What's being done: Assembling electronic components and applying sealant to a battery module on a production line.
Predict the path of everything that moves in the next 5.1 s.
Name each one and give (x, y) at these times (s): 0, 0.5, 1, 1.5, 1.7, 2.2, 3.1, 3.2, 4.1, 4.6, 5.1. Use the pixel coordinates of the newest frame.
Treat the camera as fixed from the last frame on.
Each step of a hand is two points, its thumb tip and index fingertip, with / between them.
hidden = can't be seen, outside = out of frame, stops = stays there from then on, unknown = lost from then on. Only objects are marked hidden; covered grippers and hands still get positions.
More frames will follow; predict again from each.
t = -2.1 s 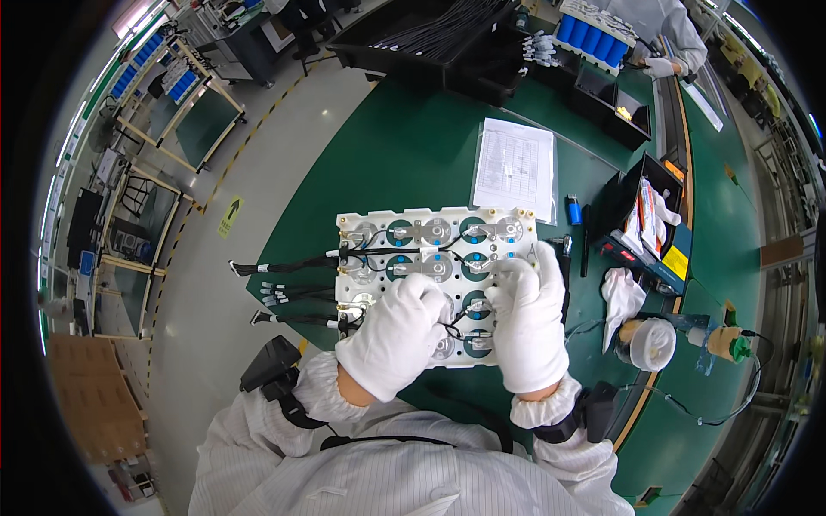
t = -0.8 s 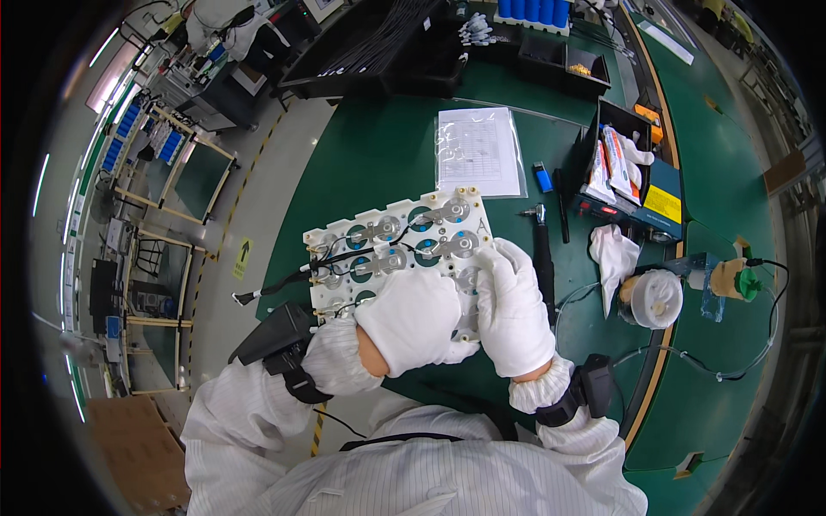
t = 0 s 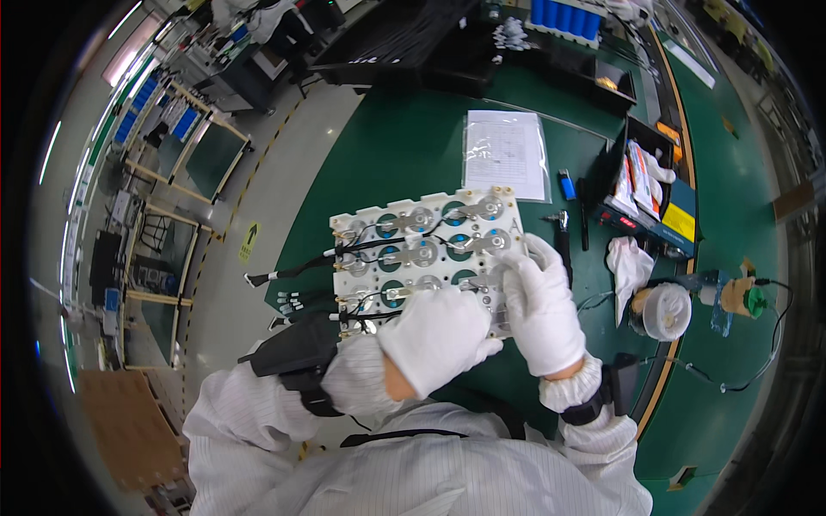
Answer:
sealant syringe dispenser with green cap: (736, 297) (736, 297) (736, 297) (736, 297) (738, 282) (434, 331) (435, 299) (436, 301) (528, 266) (539, 264) (526, 293)
left hand: (487, 344)/(462, 321) (434, 316)/(433, 303) (444, 310)/(442, 296) (443, 350)/(454, 310) (443, 359)/(451, 318) (419, 356)/(402, 305) (426, 352)/(401, 304) (425, 352)/(401, 305) (421, 357)/(399, 303) (410, 354)/(388, 302) (415, 216)/(405, 203)
right hand: (512, 281)/(514, 258) (455, 319)/(467, 313) (468, 318)/(474, 310) (734, 298)/(751, 287) (728, 275)/(738, 260) (492, 320)/(470, 303) (477, 303)/(453, 280) (477, 305)/(453, 282) (549, 263)/(569, 246) (526, 267)/(552, 247) (491, 291)/(529, 261)

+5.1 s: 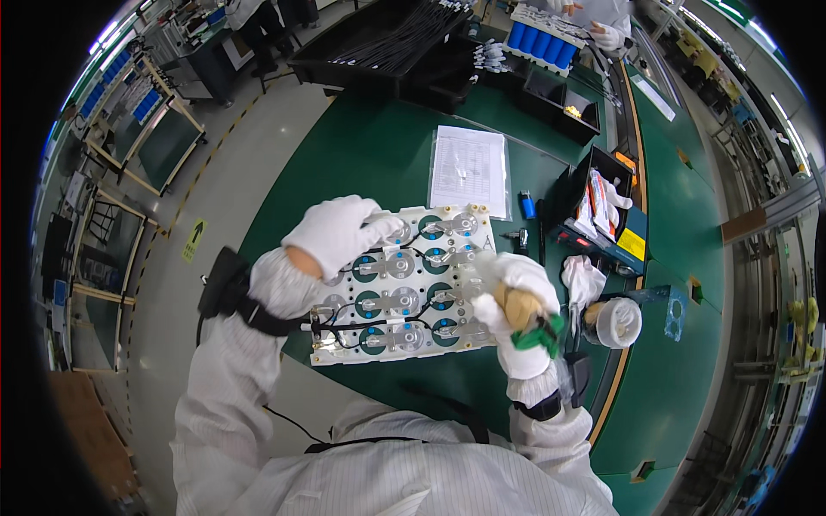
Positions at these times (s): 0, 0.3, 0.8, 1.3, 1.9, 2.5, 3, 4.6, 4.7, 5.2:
battery module with blue cells and white frame: (403, 285) (409, 283) (410, 284) (408, 280) (403, 282) (397, 283) (394, 278) (411, 336) stops
sealant syringe dispenser with green cap: (519, 307) (505, 400) (477, 392) (469, 394) (542, 341) (537, 343) (538, 343) (570, 310) stops
left hand: (387, 227)/(375, 213) (393, 215)/(369, 223) (399, 214)/(367, 228) (401, 211)/(372, 226) (418, 213)/(374, 231) (412, 212)/(369, 230) (414, 221)/(366, 229) (430, 329)/(376, 322) (431, 328)/(377, 320) (431, 329)/(384, 321)
right hand: (468, 304)/(506, 278) (447, 393)/(479, 382) (435, 384)/(452, 377) (432, 382)/(442, 374) (547, 335)/(544, 315) (533, 336)/(532, 316) (523, 342)/(529, 317) (578, 314)/(561, 278) (579, 314)/(562, 278) (536, 294)/(534, 268)

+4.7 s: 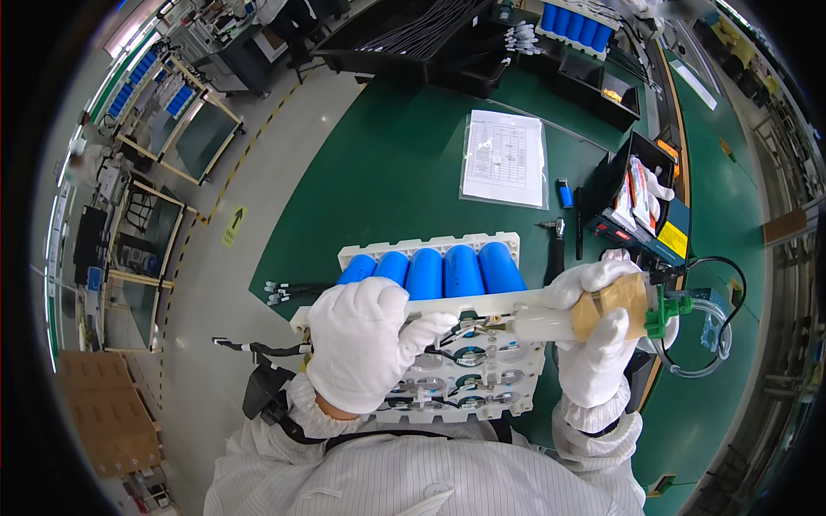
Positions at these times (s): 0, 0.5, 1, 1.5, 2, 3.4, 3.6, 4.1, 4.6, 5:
sealant syringe dispenser with green cap: (598, 313) (583, 312) (472, 323) (496, 318) (593, 369) (566, 380) (542, 377) (492, 385) (514, 384) (752, 386)
left hand: (450, 322)/(395, 310) (451, 322)/(403, 312) (442, 333)/(413, 318) (451, 335)/(416, 316) (463, 321)/(410, 317) (461, 309)/(404, 306) (465, 309)/(409, 305) (467, 307)/(409, 303) (463, 309)/(409, 306) (449, 250)/(410, 260)
right hand: (605, 320)/(593, 276) (559, 293)/(561, 262) (451, 332)/(472, 298) (465, 340)/(475, 293) (606, 367)/(613, 315) (572, 375)/(584, 335) (521, 359)/(522, 360) (478, 389)/(484, 376) (502, 386)/(501, 380) (775, 371)/(771, 345)

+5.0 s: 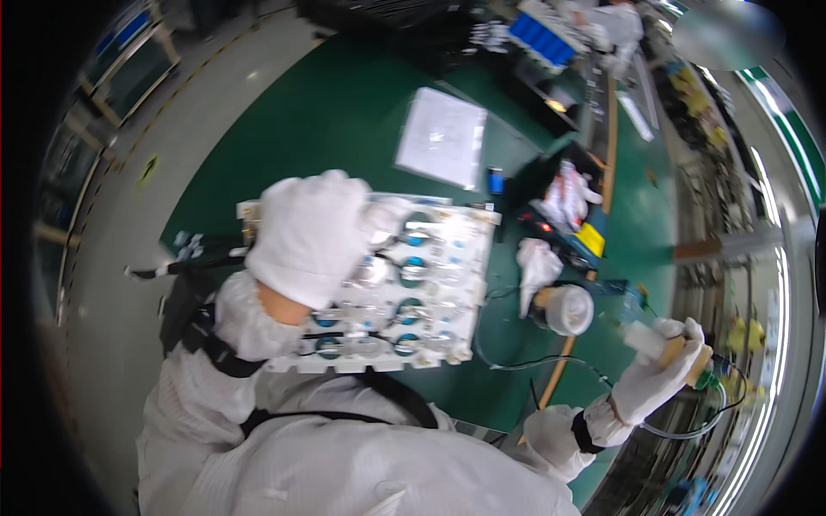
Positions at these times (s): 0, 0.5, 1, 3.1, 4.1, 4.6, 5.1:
battery module with blue cells and white frame: (374, 284) (366, 245) (347, 235) (334, 274) (331, 247) (321, 193) (320, 225)
sealant syringe dispenser with green cap: (674, 353) (660, 311) (643, 307) stops
left hand: (392, 207)/(346, 215) (372, 162)/(328, 179) (241, 368)/(234, 352) (292, 357)/(287, 318) (212, 234)/(225, 255) (249, 265)/(246, 257) (229, 206)/(236, 196)
right hand: (695, 342)/(686, 324) (659, 289)/(654, 289) (516, 320)/(538, 306) (411, 342)/(427, 316) (434, 278)/(434, 270) (416, 221)/(416, 217) (399, 254)/(394, 262)

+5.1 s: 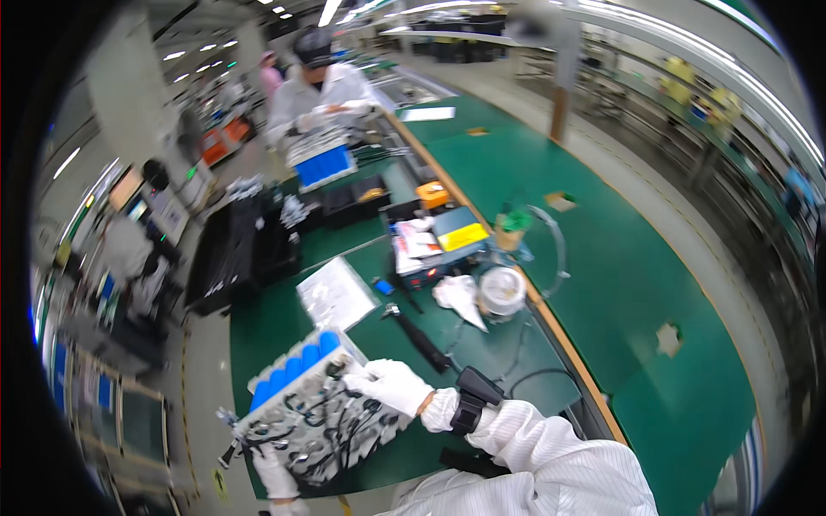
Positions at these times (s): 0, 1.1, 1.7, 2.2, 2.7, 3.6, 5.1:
battery module with blue cells and white frame: (316, 406) (727, 401) (713, 416) (721, 414) (750, 403) stops
paper form in clear plastic sleeve: (337, 294) (337, 294) (337, 294) (337, 294) (332, 294) (770, 342) (766, 428)
left hand: (265, 438)/(266, 431) (704, 406)/(695, 410) (600, 407)/(591, 427) (334, 344)/(325, 361) (329, 321)/(321, 329) (530, 412)/(520, 384) (503, 430)/(512, 405)
right hand: (349, 382)/(362, 387) (739, 413)/(738, 404) unknown

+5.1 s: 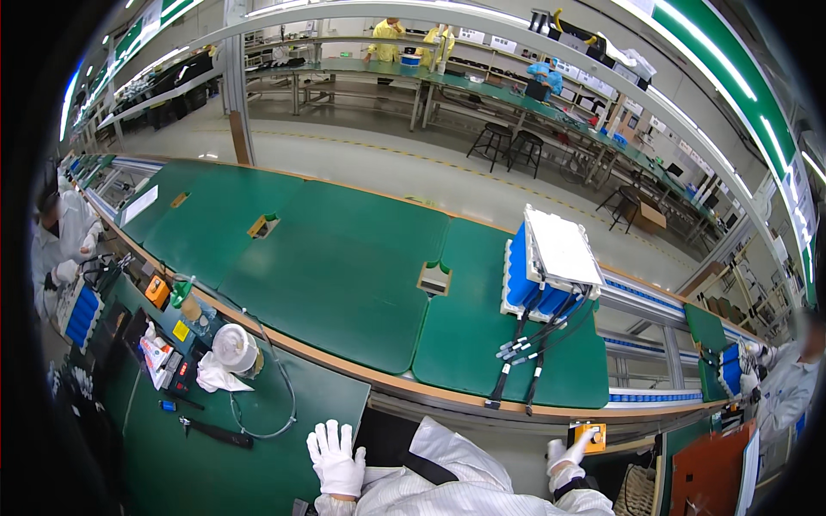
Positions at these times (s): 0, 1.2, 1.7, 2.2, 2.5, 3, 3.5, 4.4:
left hand: (361, 453)/(345, 430) (339, 474)/(312, 462) (344, 470)/(311, 455) (342, 462)/(321, 449) stops
right hand: (588, 431)/(577, 438) (342, 472)/(312, 457) (332, 460)/(307, 451) (350, 423)/(347, 418) (382, 436)/(377, 427) (343, 407)/(340, 395) (345, 421)/(346, 421) (345, 423)/(347, 422)

